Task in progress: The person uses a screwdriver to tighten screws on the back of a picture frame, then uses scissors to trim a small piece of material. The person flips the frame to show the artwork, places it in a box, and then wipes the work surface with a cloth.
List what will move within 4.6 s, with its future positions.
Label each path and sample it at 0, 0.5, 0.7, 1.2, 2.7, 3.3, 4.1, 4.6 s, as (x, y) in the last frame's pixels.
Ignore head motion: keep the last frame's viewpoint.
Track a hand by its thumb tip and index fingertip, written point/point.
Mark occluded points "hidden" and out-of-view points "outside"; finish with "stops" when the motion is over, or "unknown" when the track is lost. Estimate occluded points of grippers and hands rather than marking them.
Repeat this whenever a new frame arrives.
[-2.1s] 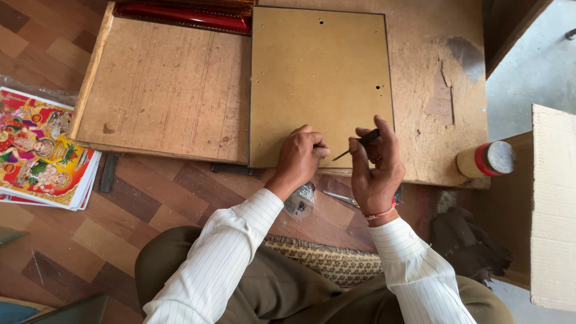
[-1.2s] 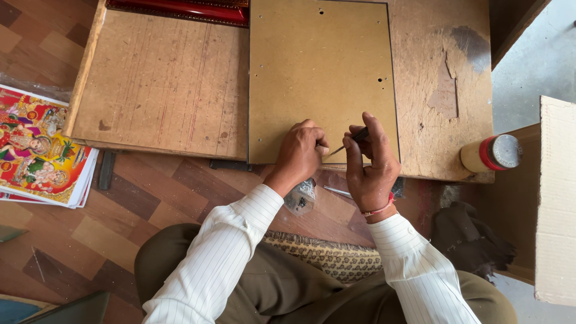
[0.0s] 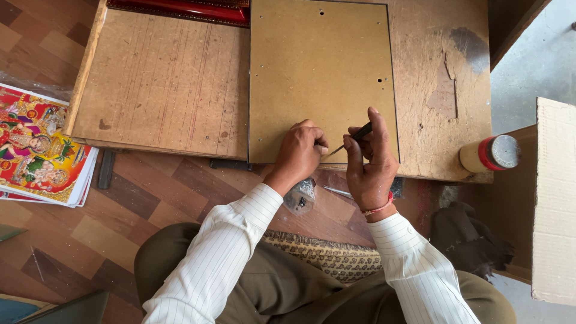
left hand: (324, 149)/(322, 149) (327, 144)/(327, 143) (332, 148)/(334, 142) (334, 149)/(337, 145) (334, 145)/(335, 144) stops
right hand: (349, 139)/(372, 110) (354, 140)/(375, 111) (351, 142)/(369, 112) (347, 144)/(363, 116) (345, 137)/(361, 107) (343, 126)/(358, 117) (349, 129)/(357, 99) (349, 129)/(358, 101)

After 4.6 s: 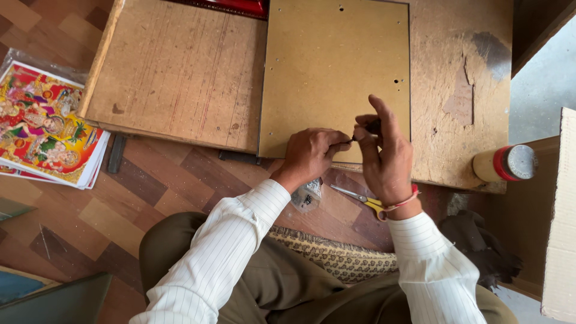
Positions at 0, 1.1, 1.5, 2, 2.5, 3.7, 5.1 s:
right hand: (362, 129)/(373, 101) (362, 128)/(367, 102) (364, 132)/(374, 107) (366, 135)/(370, 114) (360, 129)/(364, 110) (354, 126)/(373, 131) (358, 132)/(367, 120)

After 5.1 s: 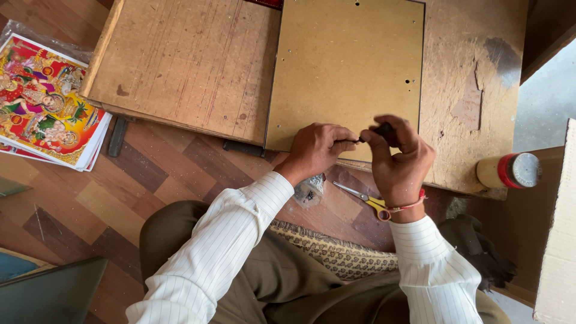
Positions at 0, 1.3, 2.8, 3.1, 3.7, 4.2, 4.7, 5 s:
black-handled screwdriver: (371, 136) (360, 134) (401, 142) (400, 144) hidden hidden hidden (365, 165)
left hand: (357, 145)/(352, 140) (356, 139)/(337, 138) (332, 141)/(333, 142) (335, 145)/(336, 147) (327, 107)/(322, 111) (335, 114)/(333, 117) (339, 140)/(335, 142) (339, 149)/(336, 152)
right hand: (365, 130)/(375, 119) (351, 137)/(364, 113) (403, 123)/(417, 103) (402, 124)/(415, 104) (362, 172)/(355, 138) (337, 200)/(328, 188) (351, 183)/(340, 175) (361, 165)/(360, 163)

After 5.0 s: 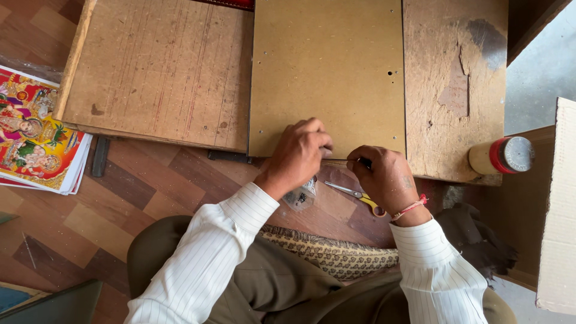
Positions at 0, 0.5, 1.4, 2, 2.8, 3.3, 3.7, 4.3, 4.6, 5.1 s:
black-handled screwdriver: (356, 161) (357, 159) (373, 147) (365, 144) (367, 142) (368, 140) (364, 139) (357, 145) (371, 139) (365, 140)
left hand: (329, 147)/(326, 150) (321, 141)/(321, 146) (325, 139)/(321, 144) (330, 143)/(326, 143) (324, 142)/(323, 144) (327, 145)/(325, 144) (326, 146)/(328, 145) (326, 145)/(330, 148) (330, 137)/(329, 137) (329, 146)/(328, 145)
right hand: (352, 162)/(351, 160) (349, 160)/(350, 156) (376, 134)/(380, 113) (370, 132)/(371, 118) (367, 132)/(372, 116) (371, 140)/(382, 103) (364, 138)/(385, 105) (355, 143)/(374, 114) (367, 137)/(394, 109) (360, 140)/(381, 113)

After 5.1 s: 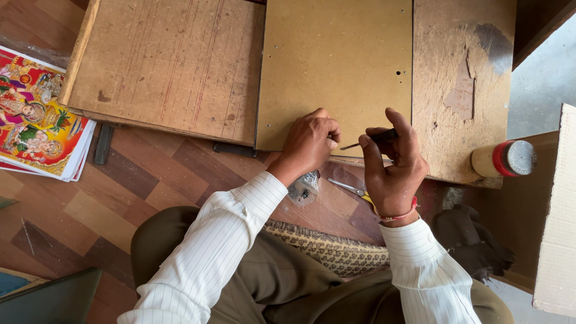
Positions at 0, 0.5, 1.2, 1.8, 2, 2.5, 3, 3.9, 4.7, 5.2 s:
black-handled screwdriver: (371, 139) (362, 142) (362, 143) (366, 136) (364, 138) (363, 136) (364, 134) (364, 133) (362, 132) (385, 130)
right hand: (365, 138)/(388, 112) (356, 138)/(379, 112) (355, 140)/(377, 117) (356, 129)/(378, 122) (353, 134)/(377, 106) (355, 131)/(382, 99) (354, 126)/(373, 119) (361, 126)/(378, 97) (363, 131)/(384, 95) (379, 124)/(400, 105)

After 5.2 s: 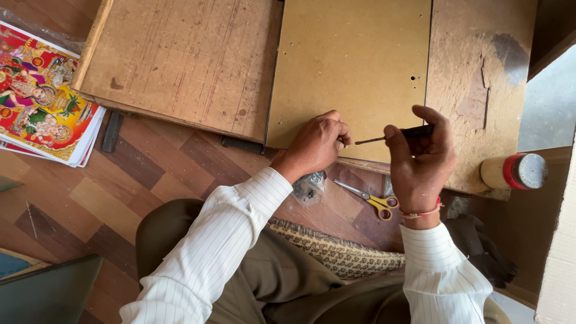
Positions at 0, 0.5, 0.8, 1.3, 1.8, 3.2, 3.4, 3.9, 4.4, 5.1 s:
black-handled screwdriver: (396, 135) (385, 137) (378, 136) (370, 134) (372, 137) (371, 134) (371, 136) (397, 150) (414, 148) (412, 149)
left hand: (339, 144)/(344, 144) (346, 136)/(349, 134) (362, 143)/(368, 140) (359, 140)/(362, 136) (357, 142)/(364, 136) (365, 149)/(344, 143) (360, 154)/(338, 144) (336, 134)/(344, 143) (332, 136)/(333, 134) (334, 143)/(335, 144)
right hand: (390, 129)/(413, 111) (379, 132)/(406, 109) (373, 132)/(396, 101) (373, 132)/(390, 101) (361, 131)/(376, 128) (377, 138)/(381, 110) (369, 134)/(374, 107) (398, 139)/(411, 105) (417, 135)/(430, 108) (417, 135)/(427, 109)

